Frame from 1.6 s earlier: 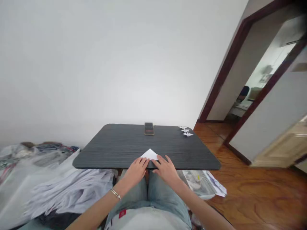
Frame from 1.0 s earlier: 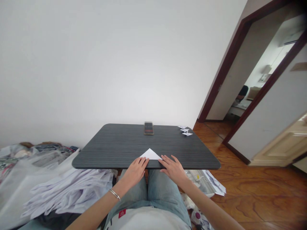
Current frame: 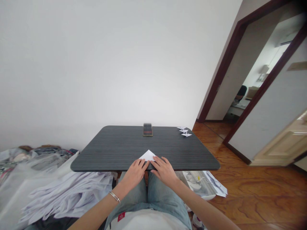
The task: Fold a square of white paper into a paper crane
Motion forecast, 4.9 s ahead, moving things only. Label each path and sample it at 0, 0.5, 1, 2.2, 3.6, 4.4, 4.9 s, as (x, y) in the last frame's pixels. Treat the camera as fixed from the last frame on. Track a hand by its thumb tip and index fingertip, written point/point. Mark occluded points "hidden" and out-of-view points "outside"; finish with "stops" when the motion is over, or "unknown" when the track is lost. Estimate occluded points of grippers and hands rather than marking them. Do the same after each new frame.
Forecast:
white square of paper: (149, 156) (148, 156) (148, 157) (148, 156) (147, 159) (148, 166) (152, 160)
left hand: (144, 171)/(149, 161) (142, 171)/(148, 161) (141, 171)/(147, 161) (139, 169)/(146, 162) (139, 173)/(142, 163) (137, 177)/(143, 173) (132, 158)/(140, 161)
right hand: (152, 171)/(150, 161) (155, 170)/(155, 162) (161, 169)/(160, 162) (148, 173)/(149, 161) (150, 173)/(147, 164) (155, 168)/(151, 175) (159, 164)/(156, 172)

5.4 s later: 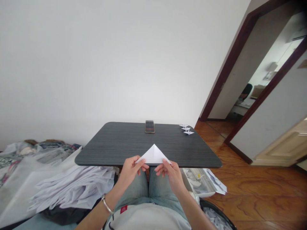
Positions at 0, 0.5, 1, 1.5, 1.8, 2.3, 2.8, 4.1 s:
white square of paper: (154, 156) (155, 155) (156, 156) (153, 158) (151, 157) (152, 154) (149, 159) (149, 165)
left hand: (146, 159)/(146, 166) (147, 160)/(143, 167) (150, 162)/(148, 167) (153, 165)/(151, 169) (149, 162)/(149, 168) (135, 156)/(139, 165) (143, 155)/(147, 162) (146, 160)/(146, 158)
right hand: (162, 159)/(157, 169) (164, 158)/(158, 169) (157, 161)/(157, 170) (153, 164)/(154, 172) (159, 161)/(159, 168) (167, 157)/(163, 163) (164, 159)/(162, 166) (155, 165)/(152, 167)

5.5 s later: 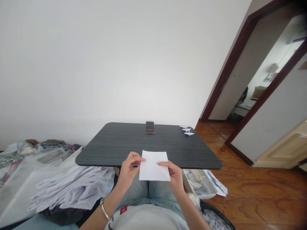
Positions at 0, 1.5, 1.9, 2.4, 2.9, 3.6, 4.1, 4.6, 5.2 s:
white square of paper: (154, 165) (154, 164) (155, 167) (157, 171) (157, 172) (158, 176) (155, 162) stops
left hand: (145, 165)/(146, 162) (148, 174)/(146, 172) (147, 173)/(148, 170) (147, 175)/(149, 177) (148, 176)/(148, 177) (150, 184)/(146, 182) (148, 166)/(147, 171) (148, 163)/(143, 170) (151, 163)/(143, 156)
right hand: (159, 172)/(158, 166) (160, 172)/(158, 169) (162, 171)/(160, 172) (164, 173)/(163, 175) (166, 175)/(165, 177) (167, 177)/(166, 178) (164, 167)/(164, 174) (163, 163)/(164, 172) (163, 163)/(165, 172)

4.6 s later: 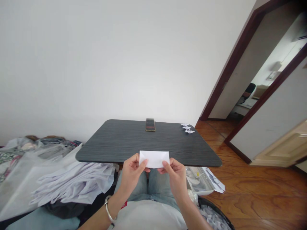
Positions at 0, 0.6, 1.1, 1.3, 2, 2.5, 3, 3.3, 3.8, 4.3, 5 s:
left hand: (148, 160)/(143, 167) (150, 161)/(143, 154) (154, 163)/(148, 154) (155, 164)/(148, 153) (155, 163)/(148, 152) (154, 164)/(148, 152) (153, 161)/(146, 151) (150, 158)/(145, 151) (151, 158)/(146, 149) (151, 158)/(146, 151) (151, 157)/(146, 152)
right hand: (162, 161)/(164, 169) (163, 161)/(164, 170) (162, 160)/(164, 169) (162, 160)/(165, 169) (164, 159)/(167, 168) (166, 160)/(171, 158) (159, 162)/(159, 161) (159, 161)/(159, 161) (160, 160)/(161, 162) stops

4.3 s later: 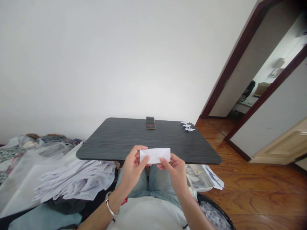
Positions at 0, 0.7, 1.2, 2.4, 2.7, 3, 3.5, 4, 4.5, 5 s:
left hand: (151, 156)/(147, 149) (151, 154)/(146, 149) (152, 155)/(147, 150) (155, 161)/(146, 142) (154, 162)/(145, 142) (150, 160)/(139, 141) (147, 157)/(141, 143) (152, 161)/(147, 146) (150, 160)/(144, 144) (150, 158)/(144, 143)
right hand: (160, 158)/(161, 160) (165, 155)/(163, 159) (157, 159)/(156, 160) (157, 158)/(157, 161) (157, 158)/(157, 160) (158, 157)/(158, 160) (158, 157)/(158, 158) (153, 163)/(155, 154) (159, 161)/(164, 156) (160, 158)/(160, 161)

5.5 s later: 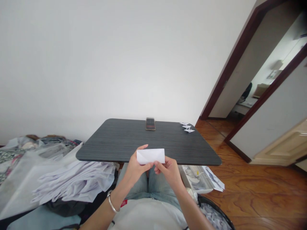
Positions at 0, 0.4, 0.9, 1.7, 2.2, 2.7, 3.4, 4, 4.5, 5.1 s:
white square of paper: (151, 156) (153, 155) (154, 154) (149, 155) (150, 156) (151, 155) (151, 153) (154, 159) (156, 167) (151, 162)
left hand: (153, 163)/(148, 146) (148, 161)/(141, 145) (145, 157)/(142, 145) (147, 159)/(143, 147) (147, 159)/(146, 149) (137, 149)/(143, 150) (148, 159)/(145, 146) (138, 150)/(145, 151) (145, 161)/(156, 154) (144, 163)/(146, 165)
right hand: (154, 161)/(154, 165) (157, 159)/(157, 164) (157, 159)/(158, 164) (161, 161)/(162, 164) (159, 159)/(160, 155) (162, 157)/(164, 147) (164, 157)/(166, 145) (165, 159)/(161, 159) (164, 162)/(156, 164) (161, 164)/(156, 163)

